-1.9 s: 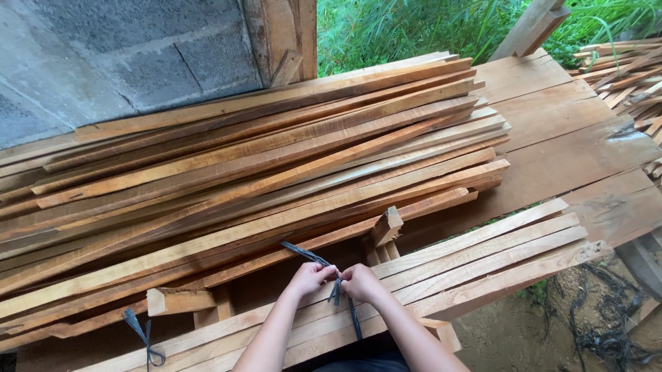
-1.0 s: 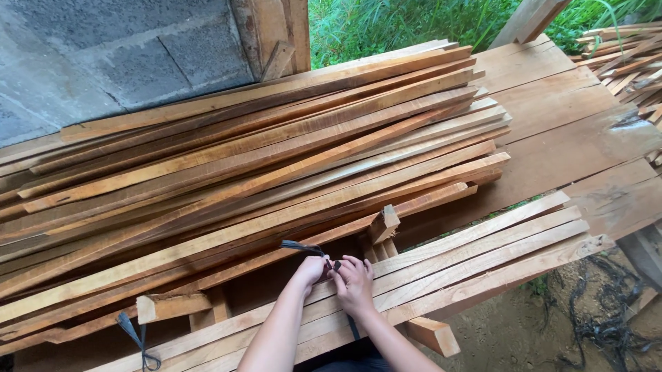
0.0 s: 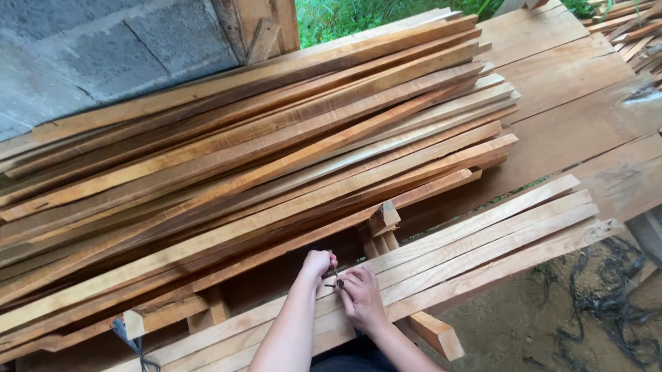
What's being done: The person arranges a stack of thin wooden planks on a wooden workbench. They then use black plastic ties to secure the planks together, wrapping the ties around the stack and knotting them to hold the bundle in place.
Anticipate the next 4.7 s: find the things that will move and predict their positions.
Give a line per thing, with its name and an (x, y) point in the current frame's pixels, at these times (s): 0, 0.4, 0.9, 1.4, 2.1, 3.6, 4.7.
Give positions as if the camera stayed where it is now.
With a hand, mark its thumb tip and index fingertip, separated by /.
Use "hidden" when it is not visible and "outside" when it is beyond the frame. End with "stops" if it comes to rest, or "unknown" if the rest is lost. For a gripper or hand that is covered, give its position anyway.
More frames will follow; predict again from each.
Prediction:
black plastic tie: (338, 281) (336, 282) (334, 281) (335, 285) (337, 284) (338, 279) (331, 268)
left hand: (328, 254)/(335, 261) (326, 268)/(323, 280) (326, 274)/(327, 284) (325, 286)/(321, 287) (333, 343)/(321, 285) (329, 257)/(335, 263) (325, 254)/(328, 260)
right hand: (338, 291)/(336, 287) (337, 293)/(336, 288) (335, 292)/(335, 287) (335, 295)/(335, 289) (337, 295)/(336, 290) (338, 294)/(336, 293) (328, 272)/(331, 273)

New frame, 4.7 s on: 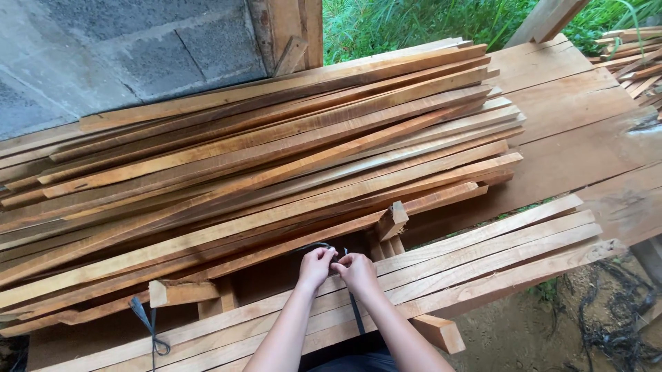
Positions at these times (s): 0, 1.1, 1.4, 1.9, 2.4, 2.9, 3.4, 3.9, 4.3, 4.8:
left hand: (334, 250)/(336, 256) (337, 267)/(338, 265) (342, 268)/(344, 262) (342, 266)/(343, 267) (341, 265)/(343, 266) (346, 262)/(344, 264) (345, 264)/(344, 264) (344, 261)/(343, 263) (343, 261)/(343, 263) (347, 252)/(345, 256)
right hand: (336, 266)/(339, 267) (345, 260)/(343, 268) (343, 263)/(345, 264) (344, 269)/(346, 266) (347, 267)/(345, 265) (346, 271)/(344, 277) (334, 267)/(344, 280) (339, 272)/(343, 280) (348, 273)/(350, 276) (344, 280)/(346, 286)

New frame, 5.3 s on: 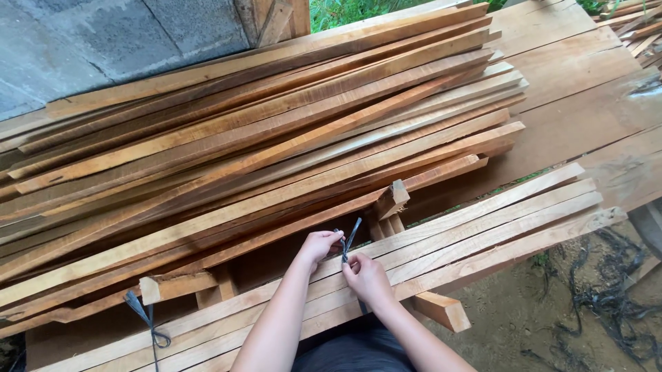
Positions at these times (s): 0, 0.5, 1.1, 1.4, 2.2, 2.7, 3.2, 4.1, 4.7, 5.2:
bundle of thin pale wooden planks: (310, 300) (310, 300) (310, 300) (310, 300) (310, 300) (310, 300) (310, 300) (279, 317) (279, 318) (280, 324)
left hand: (340, 235)/(343, 241) (344, 234)/(346, 239) (347, 232)/(345, 234) (347, 233)/(345, 235) (333, 257)/(322, 241) (321, 323)/(318, 279) (321, 325)/(319, 283) (241, 343)/(261, 334) (249, 342)/(267, 328) (245, 345)/(263, 329)
right hand: (346, 267)/(347, 270) (347, 260)/(342, 269) (354, 259)/(344, 267) (354, 256)/(343, 263) (354, 279)/(362, 254) (344, 317)/(359, 258) (362, 309)/(360, 261) (260, 301)/(294, 288) (257, 307)/(286, 284) (254, 307)/(284, 284)

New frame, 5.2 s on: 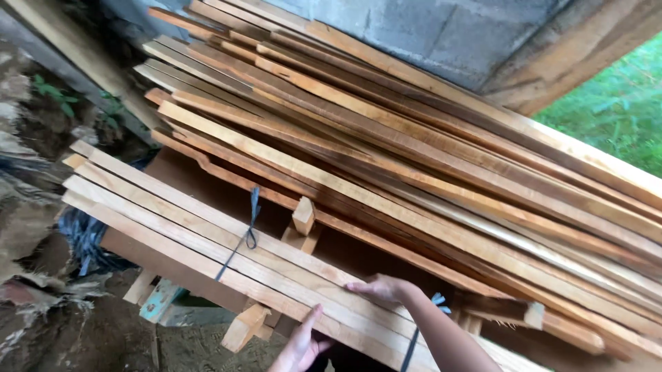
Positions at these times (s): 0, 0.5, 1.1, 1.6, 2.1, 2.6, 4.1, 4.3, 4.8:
bundle of thin pale wooden planks: (352, 315) (352, 310) (355, 308) (361, 313) (360, 315) (359, 312) (350, 300) (350, 300) (322, 288)
left hand: (317, 306)/(327, 303) (317, 304)/(324, 305) (374, 357)/(379, 313) (371, 351)/(395, 316) (371, 348)/(396, 316) (374, 347)/(396, 315) (243, 329)/(246, 323) (214, 270)/(224, 275) (203, 252)/(220, 266)
right hand: (348, 285)/(365, 285) (346, 287)/(367, 283) (384, 303)/(401, 287) (406, 295)/(427, 321) (400, 294)/(412, 306) (400, 292)/(412, 304) (264, 251)/(277, 229) (234, 230)/(253, 212) (218, 234)/(236, 236)

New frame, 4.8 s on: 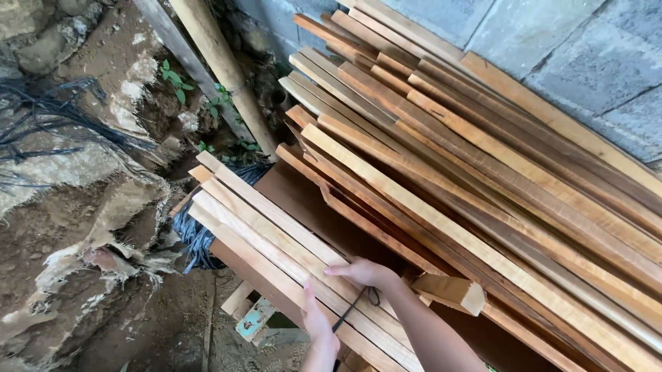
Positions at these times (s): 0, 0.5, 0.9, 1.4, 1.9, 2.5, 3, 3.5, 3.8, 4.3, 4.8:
bundle of thin pale wooden planks: (388, 336) (403, 363) (403, 363) (401, 358) (399, 358) (402, 359) (393, 361) (394, 351) (395, 362) (408, 366) (398, 367)
left hand: (306, 287)/(310, 299) (303, 290)/(314, 290) outside outside outside outside outside outside outside outside outside
right hand: (327, 273)/(334, 272) (343, 271)/(355, 246) outside/(454, 355) outside outside/(466, 364) outside outside outside outside outside outside

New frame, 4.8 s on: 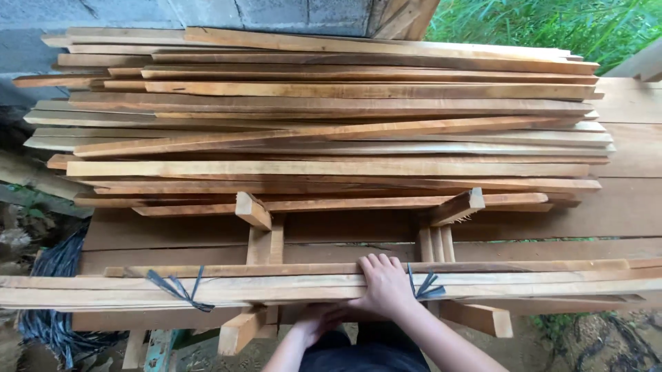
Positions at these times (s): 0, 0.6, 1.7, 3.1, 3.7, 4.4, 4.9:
bundle of thin pale wooden planks: (336, 284) (345, 293) (369, 291) (372, 287) (360, 291) (302, 297) (248, 293)
left hand: (336, 308)/(340, 306) (339, 314)/(329, 265) (467, 264)/(440, 268) (375, 309)/(375, 259) (365, 304)/(372, 269) (145, 316)/(102, 321) (143, 302)/(172, 281)
right hand: (350, 302)/(363, 265) (351, 315)/(368, 271) (470, 280)/(434, 276) (399, 314)/(415, 262) (389, 311)/(398, 276) (225, 287)/(231, 265) (150, 281)/(178, 271)

